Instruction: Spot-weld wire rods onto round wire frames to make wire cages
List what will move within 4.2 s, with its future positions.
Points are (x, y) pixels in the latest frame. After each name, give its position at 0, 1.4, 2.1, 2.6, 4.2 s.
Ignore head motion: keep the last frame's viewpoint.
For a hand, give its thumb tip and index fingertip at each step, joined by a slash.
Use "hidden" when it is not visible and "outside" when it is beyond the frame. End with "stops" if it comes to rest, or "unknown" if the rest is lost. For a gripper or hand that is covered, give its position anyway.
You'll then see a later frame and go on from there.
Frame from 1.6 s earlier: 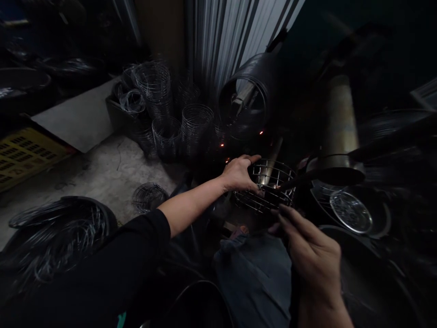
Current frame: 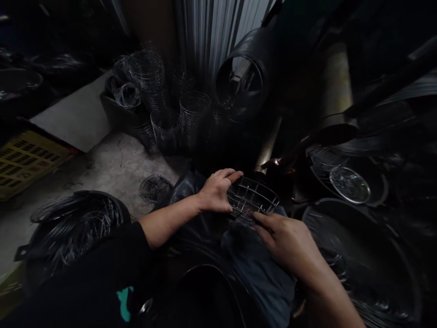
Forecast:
round wire cage: (251, 200) (252, 195) (254, 213) (257, 191) (268, 163)
left hand: (242, 211)/(245, 174) (243, 206)/(243, 171) (240, 223)/(247, 184) (246, 203)/(247, 168) (256, 171)/(252, 140)
right hand: (258, 222)/(249, 212) (285, 236)/(279, 230) (258, 237)/(252, 237) (264, 209)/(256, 203) unknown

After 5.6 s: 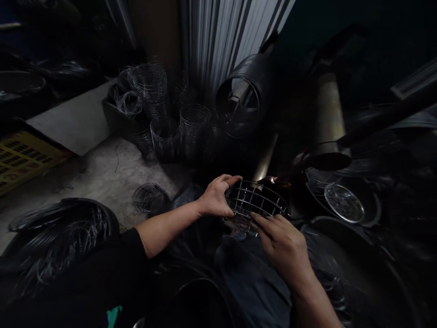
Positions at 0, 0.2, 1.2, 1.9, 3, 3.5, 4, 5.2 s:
round wire cage: (256, 206) (262, 198) (264, 181) (250, 202) (262, 191) (264, 187) hidden (264, 193)
left hand: (240, 215)/(245, 180) (244, 206)/(249, 173) (254, 188)/(251, 155) (231, 211)/(233, 173) (247, 204)/(247, 167) (251, 196)/(249, 159) unknown
right hand: (259, 223)/(250, 215) (266, 212)/(257, 206) unknown

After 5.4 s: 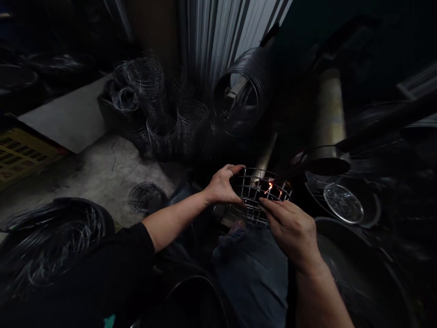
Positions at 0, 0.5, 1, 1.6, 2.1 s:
round wire cage: (262, 195) (262, 188) (259, 182) (242, 217) (257, 206)
left hand: (246, 205)/(248, 168) (250, 195)/(248, 160) (243, 200)/(233, 160) (231, 234)/(237, 184) (241, 221)/(247, 177)
right hand: (266, 207)/(261, 201) (278, 198)/(278, 186) (249, 230)/(251, 212) (244, 232)/(241, 223) (260, 224)/(251, 216)

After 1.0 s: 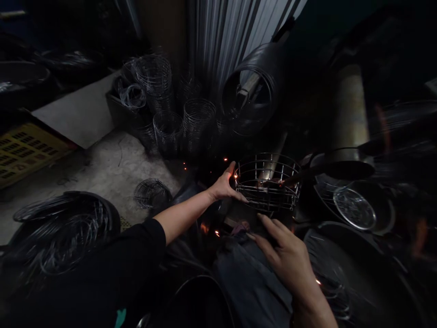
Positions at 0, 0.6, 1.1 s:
round wire cage: (267, 182) (249, 218) (265, 208)
left hand: (250, 200)/(241, 159) (237, 235)/(245, 184) (248, 221)/(255, 177)
right hand: (256, 231)/(258, 213) (251, 233)/(247, 223) (268, 225)/(258, 217)

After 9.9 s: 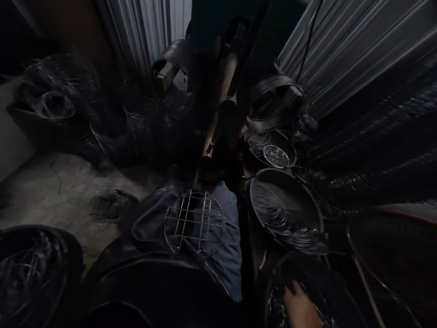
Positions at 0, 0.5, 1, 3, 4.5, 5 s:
round wire cage: (195, 224) (195, 224) (195, 224) (197, 217) (199, 214) (194, 218)
thin wire ring: hidden hidden (144, 201) (194, 221) (198, 219) (195, 222)
thin wire ring: hidden hidden (282, 148) (187, 213) (198, 212) (193, 218)
right hand: (287, 279)/(283, 279) (263, 196)/(267, 197) (307, 155)/(307, 150) (208, 193)/(207, 187) (222, 220)/(222, 207) (216, 240)/(216, 216)

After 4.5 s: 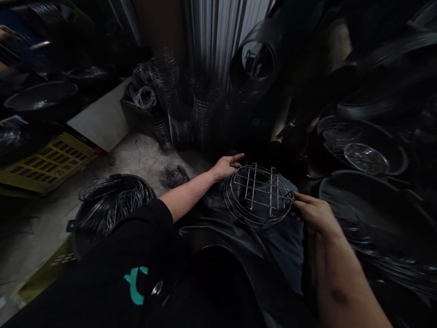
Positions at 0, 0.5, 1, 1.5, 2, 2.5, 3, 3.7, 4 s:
thin wire ring: (260, 190) (256, 194) (257, 191) (258, 192) (257, 192) (257, 194) (228, 138) (264, 186) (262, 189)
left hand: (240, 175)/(243, 155) (226, 187)/(245, 163) (225, 192)/(242, 165) (241, 171)/(252, 155) (234, 176)/(252, 161) (229, 199)/(250, 164) (190, 99)/(194, 89) (245, 170)/(255, 150) (245, 172)/(252, 154)
right hand: (290, 203)/(286, 193) (281, 220)/(278, 200) (278, 219)/(277, 199) (284, 209)/(289, 195) (279, 212)/(284, 197) (272, 215)/(285, 199) (288, 187)/(291, 171) (294, 185)/(292, 178) (291, 187)/(289, 183)

